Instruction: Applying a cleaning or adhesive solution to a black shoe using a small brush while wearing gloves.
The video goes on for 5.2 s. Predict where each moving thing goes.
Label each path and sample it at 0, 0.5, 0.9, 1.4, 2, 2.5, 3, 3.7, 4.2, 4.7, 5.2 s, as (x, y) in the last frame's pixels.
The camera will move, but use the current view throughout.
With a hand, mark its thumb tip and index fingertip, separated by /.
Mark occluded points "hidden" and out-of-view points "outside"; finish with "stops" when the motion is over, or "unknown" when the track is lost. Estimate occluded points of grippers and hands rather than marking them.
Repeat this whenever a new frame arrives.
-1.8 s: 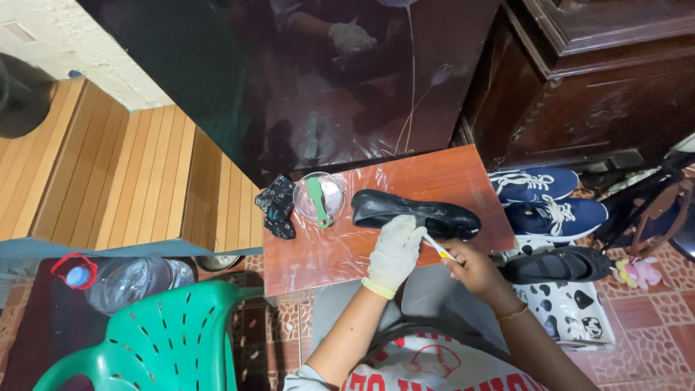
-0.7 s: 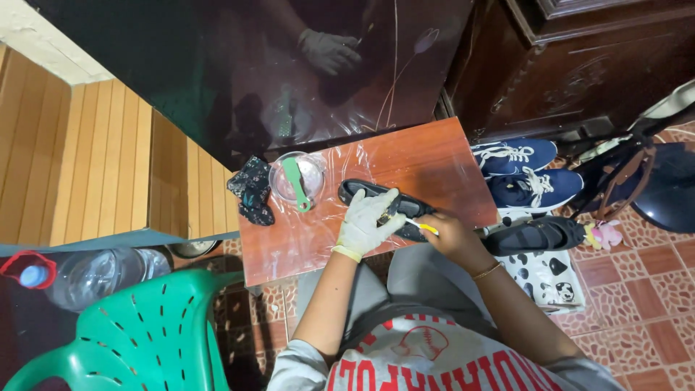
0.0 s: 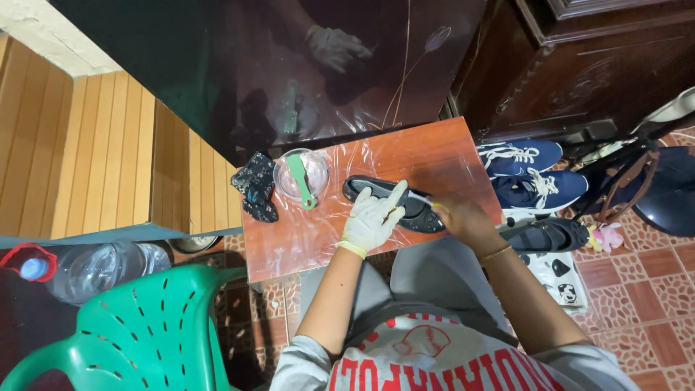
black strap shoe: (397, 204) (395, 200) (399, 200) (390, 197) (381, 181) (386, 179) (387, 179) (386, 171) (387, 168) (384, 179) (390, 177)
yellow and white toothbrush: (433, 204) (456, 206) (463, 216) (453, 217) (430, 226) (404, 232) (399, 162) (331, 170) (348, 173) (418, 156) (424, 145)
left hand: (400, 213)/(403, 186) (403, 212)/(399, 181) (381, 216)/(376, 195) (388, 227)/(345, 201) (367, 214)/(376, 193) (373, 222)/(374, 197) (376, 224)/(369, 196) stops
right hand: (434, 213)/(431, 205) (456, 216)/(459, 206) (467, 228)/(464, 212) (455, 232)/(453, 211) (437, 240)/(435, 227) (409, 246)/(399, 230) (407, 181)/(396, 167) (343, 170)/(343, 175) (355, 182)/(352, 174) (419, 171)/(417, 156) (431, 157)/(427, 154)

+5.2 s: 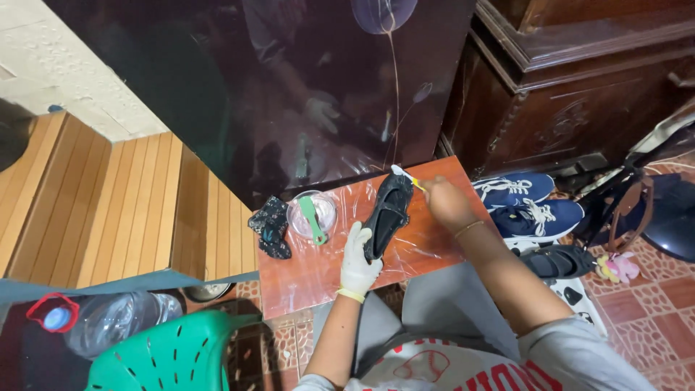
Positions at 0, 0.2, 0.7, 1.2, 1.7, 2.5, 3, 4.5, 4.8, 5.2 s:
black strap shoe: (388, 214) (388, 217) (384, 219) (384, 217) (383, 218) (380, 219) (373, 221) (380, 226) stops
yellow and white toothbrush: (416, 184) (409, 191) (424, 183) (431, 198) (430, 200) (431, 208) (424, 213) (350, 221) (333, 218) (336, 218)
left hand: (379, 257)/(369, 231) (376, 258)/(370, 233) (377, 261)/(366, 235) (377, 256)/(359, 234) (376, 255)/(356, 233) (374, 254)/(354, 232) (359, 241)/(350, 236) (334, 235)/(366, 249) stops
right hand: (422, 193)/(420, 191) (418, 200)/(421, 202) (428, 195)/(426, 185) (434, 211)/(432, 203) (434, 212)/(432, 205) (435, 219)/(432, 213) (431, 232)/(428, 222) (366, 229)/(355, 222) (345, 216)/(337, 214) (349, 218)/(341, 215)

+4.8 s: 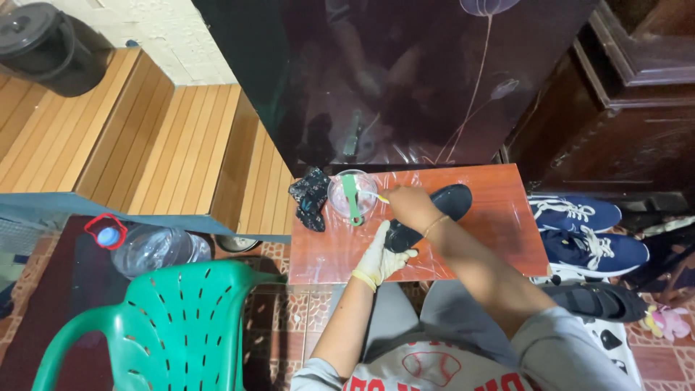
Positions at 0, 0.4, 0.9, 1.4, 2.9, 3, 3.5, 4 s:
black strap shoe: (430, 215) (432, 217) (421, 217) (430, 209) (437, 221) (437, 222) (444, 228) (436, 216)
yellow and white toothbrush: (382, 199) (386, 199) (411, 205) (455, 257) (419, 244) (414, 245) (437, 267) (418, 262)
left hand: (380, 216)/(410, 235) (382, 218)/(412, 237) (404, 238)/(397, 228) (409, 245)/(387, 213) (412, 256)/(396, 222) (411, 256)/(397, 222) (407, 252)/(407, 230) (414, 253)/(402, 220)
right hand: (396, 200)/(387, 196) (399, 202)/(391, 198) (417, 218)/(410, 206) (467, 275)/(463, 262) (423, 270)/(416, 257) (417, 275)/(411, 262) (441, 273)/(432, 267) (431, 287)/(421, 278)

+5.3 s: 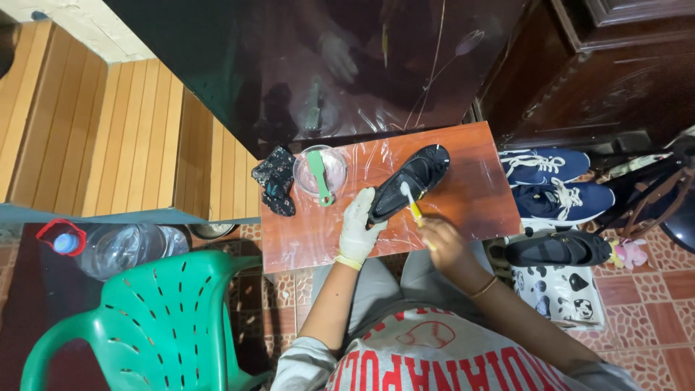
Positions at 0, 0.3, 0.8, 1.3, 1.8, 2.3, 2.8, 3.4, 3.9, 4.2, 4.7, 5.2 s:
yellow and white toothbrush: (416, 213) (409, 219) (409, 220) (410, 215) (397, 211) (396, 173) (353, 180) (367, 173) (418, 194) (392, 199) (387, 207) (406, 180)
left hand: (390, 222)/(372, 190) (389, 224)/(372, 191) (389, 222)/(372, 189) (391, 223)/(370, 188) (395, 230)/(373, 189) (395, 230)/(373, 192) (394, 226)/(378, 209) (393, 225)/(372, 188) stops
right hand: (424, 240)/(415, 231) (421, 243)/(411, 235) (419, 242)/(411, 233) (419, 235)/(412, 227) (407, 212)/(403, 210) (409, 176)/(399, 172) (353, 182)/(345, 176) (375, 183)/(365, 178) (428, 191)/(423, 191) (392, 199)/(392, 201) (391, 205)/(392, 204) (409, 186)/(405, 188)

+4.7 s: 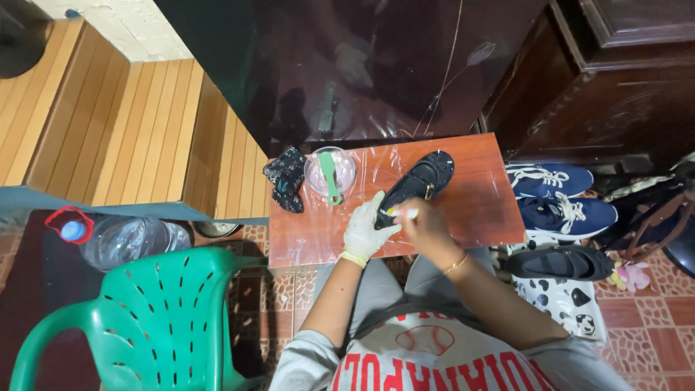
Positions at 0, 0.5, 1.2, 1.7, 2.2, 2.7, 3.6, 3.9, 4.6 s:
yellow and white toothbrush: (397, 213) (417, 188) (409, 209) (398, 232) (406, 227) (421, 220) (413, 225) (422, 222) (424, 229)
left hand: (399, 233)/(380, 194) (401, 233)/(379, 196) (402, 234)/(380, 199) (394, 231)/(379, 195) (392, 229)/(383, 192) (389, 224)/(396, 202) (404, 231)/(385, 192) stops
right hand: (401, 210)/(402, 210) (420, 193)/(416, 196) (405, 219)/(406, 219) (397, 236)/(396, 238) (422, 228)/(413, 240) (429, 217)/(434, 238) (423, 224)/(420, 228) (440, 216)/(436, 219) (438, 231)/(434, 236)

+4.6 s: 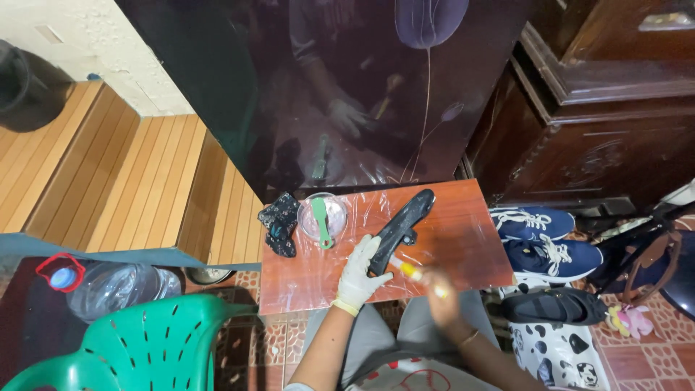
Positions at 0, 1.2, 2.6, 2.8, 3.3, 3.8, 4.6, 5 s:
yellow and white toothbrush: (414, 273) (407, 281) (367, 218) (368, 218) (438, 263) (421, 252) (414, 264) (406, 264)
left hand: (394, 277)/(380, 237) (388, 278)/(378, 239) (391, 274)/(377, 235) (390, 275)/(376, 236) (388, 267)/(364, 232) (393, 273)/(374, 236) stops
right hand: (427, 274)/(424, 279) (426, 295)/(412, 280) (376, 220)/(376, 220) (379, 221)/(375, 219) (458, 275)/(455, 261) (437, 266)/(434, 269) (428, 273)/(425, 275) (421, 284)/(412, 273)

